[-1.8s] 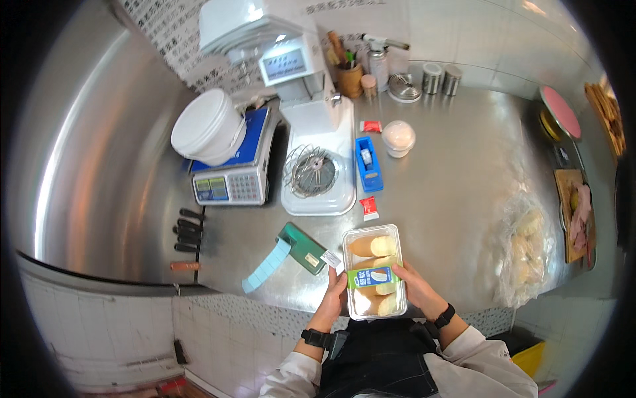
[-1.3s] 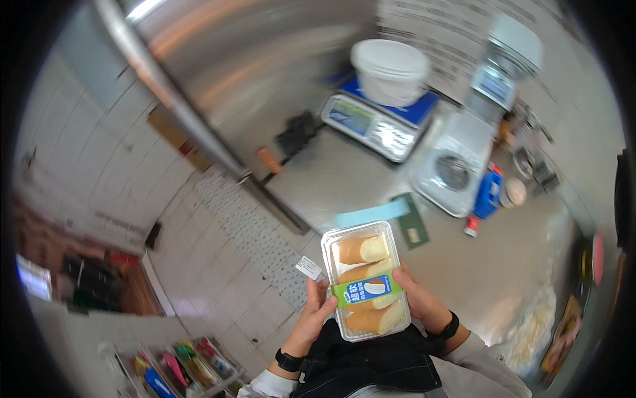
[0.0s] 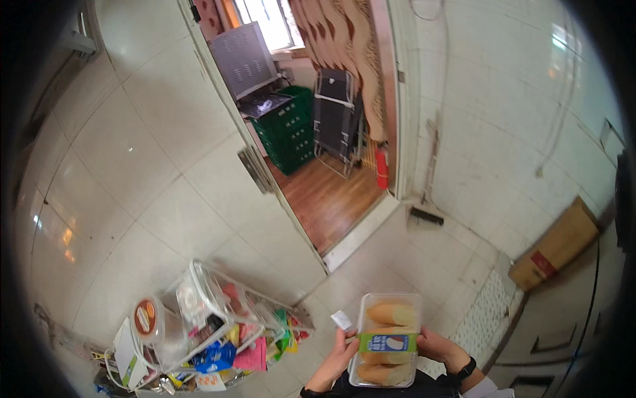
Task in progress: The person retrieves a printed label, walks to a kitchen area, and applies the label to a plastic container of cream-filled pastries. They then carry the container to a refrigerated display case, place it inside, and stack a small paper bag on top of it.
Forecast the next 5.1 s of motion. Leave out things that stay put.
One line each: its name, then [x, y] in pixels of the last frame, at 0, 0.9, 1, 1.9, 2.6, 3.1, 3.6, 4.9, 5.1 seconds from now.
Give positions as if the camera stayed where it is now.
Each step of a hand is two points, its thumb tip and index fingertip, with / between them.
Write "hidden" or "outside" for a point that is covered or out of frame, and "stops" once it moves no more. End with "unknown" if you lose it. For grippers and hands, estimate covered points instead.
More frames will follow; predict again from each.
clear pastry container with green band: [387, 340] [318, 152] [312, 146] [227, 131] [174, 167] [139, 199] [111, 222] [75, 280] [78, 292]
white printed label: [341, 319] [289, 167] [283, 161] [216, 151] [162, 184] [131, 213] [107, 240] [72, 288] [76, 301]
left hand: [358, 340]/[351, 327] [307, 165]/[299, 170] [300, 156]/[290, 162] [226, 143]/[222, 150] [167, 178]/[166, 184] [139, 206]/[139, 215] [111, 232]/[110, 241] [73, 284]/[76, 291] [76, 296]/[79, 305]
right hand: [413, 336]/[401, 325] [327, 136]/[319, 145] [316, 133]/[312, 143] [225, 114]/[222, 131] [173, 156]/[172, 166] [141, 186]/[141, 198] [108, 209]/[110, 221] [74, 274]/[77, 278] [75, 286]/[79, 291]

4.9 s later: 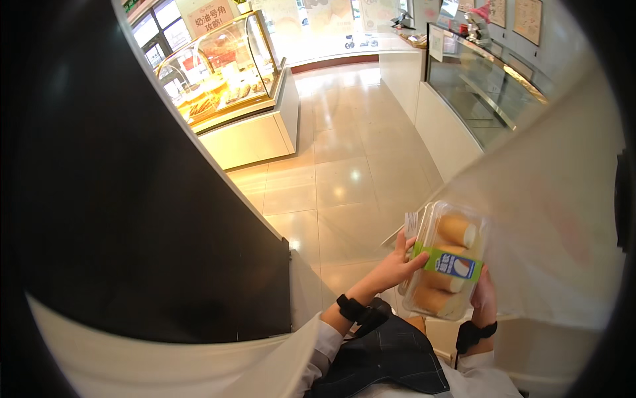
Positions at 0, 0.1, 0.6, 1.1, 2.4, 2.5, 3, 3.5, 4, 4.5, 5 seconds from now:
clear pastry container with green band: [446, 262] [403, 222] [279, 153] [249, 123] [146, 145] [138, 150] [116, 173] [107, 171] [103, 167] [106, 161] [109, 160]
white printed label: [410, 224] [371, 199] [251, 165] [229, 141] [137, 161] [129, 166] [111, 192] [103, 185] [100, 176] [106, 161] [108, 161]
left hand: [420, 259]/[399, 237] [383, 214]/[363, 206] [261, 162]/[254, 171] [238, 134]/[233, 150] [143, 157]/[146, 158] [134, 162]/[135, 164] [114, 186]/[113, 193] [105, 182]/[103, 188] [101, 174]/[101, 179] [105, 161]/[107, 163] [107, 160]/[110, 162]
right hand: [473, 264]/[457, 254] [429, 217]/[417, 213] [290, 140]/[290, 144] [254, 108]/[257, 118] [150, 139]/[151, 148] [141, 145]/[142, 153] [116, 166]/[119, 174] [109, 165]/[112, 169] [104, 163]/[107, 165] [106, 158]/[111, 159] [109, 157]/[114, 160]

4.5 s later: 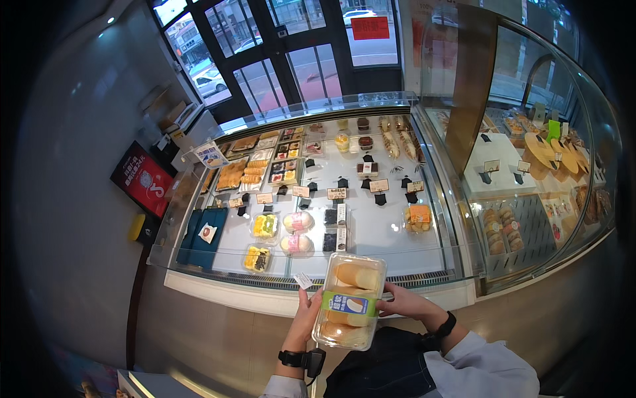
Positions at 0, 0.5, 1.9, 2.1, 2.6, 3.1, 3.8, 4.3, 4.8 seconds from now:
clear pastry container with green band: [349, 302] [344, 287] [392, 202] [384, 216] [377, 231] [376, 232] [373, 221] stops
clear pastry container with green band: hidden hidden [339, 294] [333, 300] [328, 314] [326, 306] [333, 296] [370, 228] [378, 255]
white printed label: [303, 281] [298, 270] [290, 316] [281, 321] [276, 331] [272, 318] [273, 305] [281, 266] [288, 276]
left hand: [319, 294]/[305, 283] [315, 279]/[304, 272] [313, 318]/[296, 316] [299, 320]/[285, 322] [294, 332]/[276, 335] [290, 322]/[278, 317] [297, 309]/[271, 308] [307, 270]/[286, 266] [309, 279]/[291, 272]
right hand: [373, 304]/[371, 288] [364, 283]/[365, 280] [415, 192]/[415, 194] [398, 209]/[401, 210] [395, 230]/[398, 233] [391, 233]/[400, 225] [375, 227]/[379, 221] [392, 221]/[393, 215] [397, 250]/[400, 245]

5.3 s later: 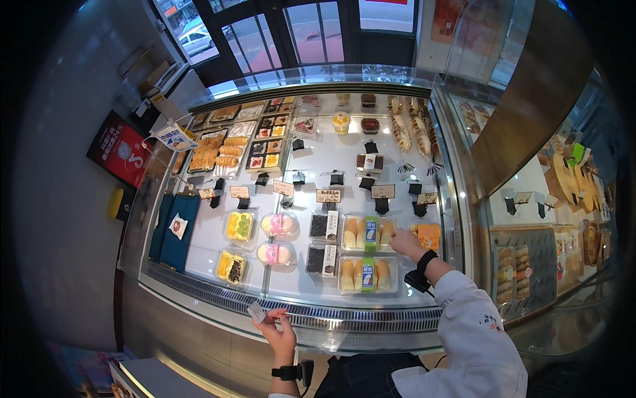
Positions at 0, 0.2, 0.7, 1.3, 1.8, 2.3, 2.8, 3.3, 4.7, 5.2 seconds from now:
white printed label: [256, 312] [255, 315] [255, 320] [265, 310] [233, 361] [169, 317] hidden hidden [172, 223] [134, 231]
small white paper pastry bag: [178, 226] [178, 226] [178, 226] [178, 226] [178, 226] [178, 226] [178, 226] [178, 222] [150, 208] [123, 281]
white printed label: hidden hidden hidden hidden hidden hidden hidden hidden [144, 222] [118, 278]
left hand: [282, 316]/[260, 307] [281, 318]/[259, 309] [280, 322]/[254, 313] [287, 328]/[271, 308] [247, 375]/[243, 361] [180, 364]/[173, 351] [132, 272]/[133, 266] [193, 226]/[188, 226] [136, 219]/[138, 217] [113, 257]/[116, 264]
right hand: [392, 242]/[395, 235] [392, 199]/[389, 191] [387, 199]/[388, 195] [368, 189]/[371, 177] [230, 364]/[230, 358] [185, 340]/[171, 321] [201, 287]/[206, 262] [206, 293]/[212, 270] [161, 250]/[170, 231] [127, 268]/[143, 236]

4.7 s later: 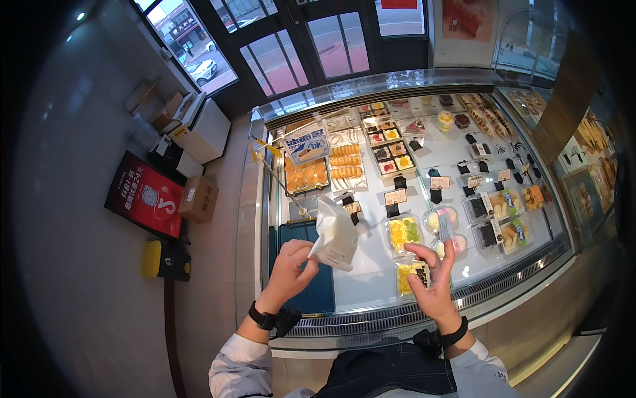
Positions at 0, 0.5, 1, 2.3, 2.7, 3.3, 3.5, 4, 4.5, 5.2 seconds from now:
white printed label: [444, 227] [384, 266] [406, 266] [325, 363] hidden hidden hidden hidden hidden hidden
small white paper pastry bag: [335, 235] [356, 359] [357, 339] [327, 310] [342, 328] [342, 329] [343, 330] [345, 320] [359, 330] [360, 338]
white printed label: [336, 258] [335, 361] [344, 333] [314, 309] [336, 327] [337, 334] [339, 340] [345, 340] [351, 340] hidden
left hand: [313, 258]/[315, 255] [326, 333]/[335, 342] [315, 342]/[345, 329] [292, 327]/[299, 287] [315, 322]/[325, 312] [329, 338]/[333, 333] [332, 344]/[334, 337] [335, 333]/[333, 329] [336, 348]/[332, 344] [343, 351]/[343, 345]
right hand: [411, 277]/[445, 236] [374, 331]/[390, 269] [377, 318]/[408, 271] [333, 364]/[338, 346] [339, 343]/[337, 333] [349, 346]/[349, 339] [351, 346]/[348, 343] [350, 341]/[347, 333] [359, 338]/[365, 325] [365, 338]/[372, 335]

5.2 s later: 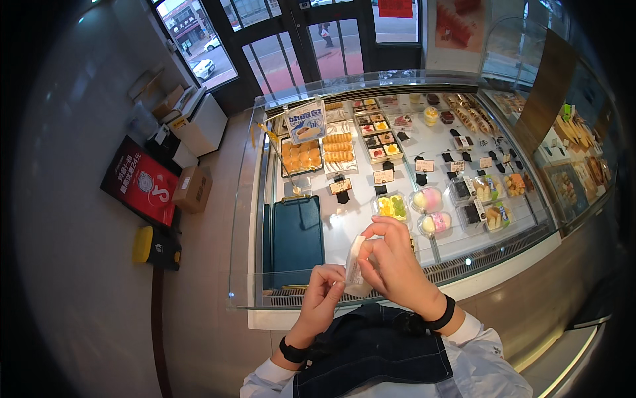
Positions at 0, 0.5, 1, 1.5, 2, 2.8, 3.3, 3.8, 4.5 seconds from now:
white printed label: hidden hidden hidden hidden hidden [309, 300] [321, 298] [329, 297] [373, 283]
small white paper pastry bag: [357, 267] [357, 306] [363, 304] [358, 290] [352, 285] [325, 248] [337, 244] [342, 244] [318, 249]
white printed label: hidden hidden [362, 312] [361, 308] [360, 303] [371, 289] hidden hidden hidden
left hand: [340, 284]/[340, 278] [348, 284]/[354, 299] [339, 286]/[352, 300] [334, 285]/[348, 285] [325, 282]/[340, 290] [294, 258]/[309, 271] [302, 257]/[317, 273] [305, 255]/[322, 270] [306, 280]/[323, 279]
right hand: [362, 263]/[369, 255] [360, 295]/[361, 288] [363, 299]/[361, 288] [369, 305]/[363, 301] [371, 309]/[368, 305] [371, 293]/[378, 277] [351, 280]/[360, 249] [351, 297]/[354, 283] [374, 289]/[382, 280]

